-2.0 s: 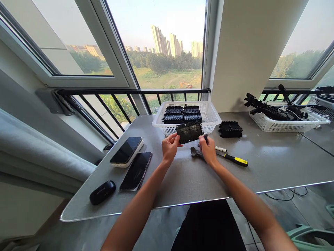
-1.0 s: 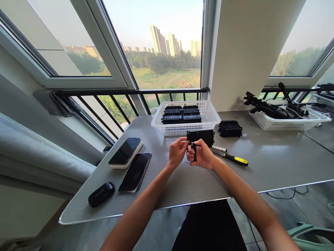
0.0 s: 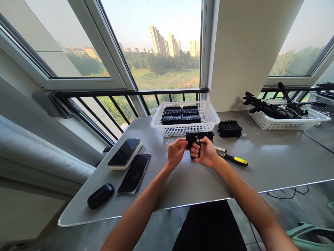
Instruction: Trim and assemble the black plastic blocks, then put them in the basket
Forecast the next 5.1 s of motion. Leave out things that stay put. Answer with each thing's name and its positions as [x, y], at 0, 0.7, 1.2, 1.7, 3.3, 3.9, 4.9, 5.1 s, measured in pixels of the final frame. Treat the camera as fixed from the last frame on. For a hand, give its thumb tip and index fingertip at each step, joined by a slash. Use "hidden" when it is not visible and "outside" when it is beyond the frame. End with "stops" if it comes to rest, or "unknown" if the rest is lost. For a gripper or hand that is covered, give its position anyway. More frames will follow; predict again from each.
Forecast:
black plastic block: [199, 138] [194, 136] [201, 138] [189, 133] [191, 134] [197, 136] [199, 137] [195, 135]
blue lighter: [199, 149] [206, 143] [196, 150] [201, 141] hidden [200, 147] stops
left hand: [189, 142]/[188, 143] [185, 139]/[183, 139] [190, 143]/[190, 143] [183, 139]/[177, 134] [187, 141]/[186, 138] [191, 144]/[190, 140] [191, 146]/[192, 141] [189, 143]/[189, 139]
right hand: [199, 141]/[200, 147] [208, 135]/[208, 142] [195, 141]/[196, 149] [192, 142]/[199, 143] unknown

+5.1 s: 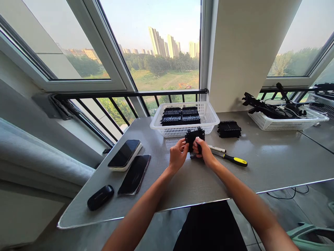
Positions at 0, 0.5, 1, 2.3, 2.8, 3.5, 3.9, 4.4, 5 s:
black plastic block: [195, 136] [183, 139] [193, 137] [190, 132] [194, 134] [199, 136] [194, 134] [194, 134] [190, 134]
blue lighter: [199, 148] [200, 148] [213, 138] [209, 139] [197, 151] [196, 152] [199, 149] [203, 147] [211, 138]
left hand: [189, 144]/[189, 140] [180, 139]/[179, 136] [182, 138]/[187, 136] [183, 140]/[180, 136] [186, 141]/[183, 135] [189, 144]/[186, 138] [186, 141]/[183, 136] [185, 141]/[182, 136] [182, 140]/[180, 135]
right hand: [196, 139]/[197, 147] [198, 137]/[199, 142] [203, 137]/[210, 140] [209, 135]/[207, 140] [195, 143]/[195, 150] [194, 145]/[195, 151] [198, 140]/[198, 148] [202, 139]/[203, 146] [200, 136]/[205, 136]

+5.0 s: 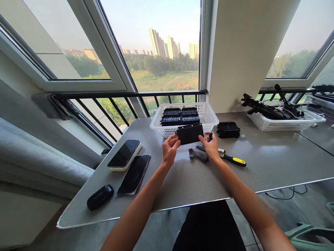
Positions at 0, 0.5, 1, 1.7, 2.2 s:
black plastic block: [190, 134] [188, 137] [178, 131] [185, 137] [190, 136]
blue lighter: [210, 138] [206, 139] [183, 157] [185, 163] [185, 163]
left hand: [181, 140]/[179, 135] [183, 139]/[180, 138] [174, 137]/[167, 137] [178, 141]/[176, 140] [174, 138]/[174, 131]
right hand: [199, 136]/[205, 136] [199, 136]/[201, 140] [181, 162]/[182, 159] [205, 132]/[197, 138] [199, 137]/[200, 139]

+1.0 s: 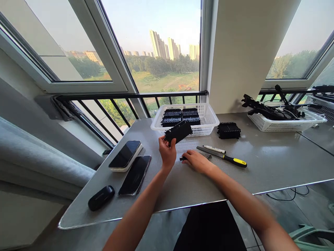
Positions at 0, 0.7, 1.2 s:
black plastic block: [178, 132] [186, 138] [191, 137]
left hand: [175, 138]/[168, 137] [179, 142]/[177, 141] [175, 138]/[175, 132]
right hand: [182, 162]/[183, 160] [206, 133]/[197, 139] [200, 138]/[200, 140]

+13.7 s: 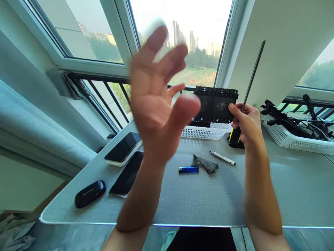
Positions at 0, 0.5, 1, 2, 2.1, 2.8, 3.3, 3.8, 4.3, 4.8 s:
black plastic block: [215, 105] [208, 106] [210, 107] [208, 106] [206, 105] [212, 109] stops
metal file with yellow-black handle: [244, 105] [241, 106] [223, 110] [234, 105] [243, 104] [228, 106] [223, 110] [221, 109] [223, 108] [220, 109]
right hand: [227, 103]/[234, 111] [242, 96]/[236, 110] [221, 106]/[230, 117] [233, 103]/[240, 116] [240, 101]/[246, 115] [230, 103]/[239, 116] [223, 107]/[234, 118] [222, 106]/[231, 117] [224, 105]/[232, 117] [221, 106]/[230, 118]

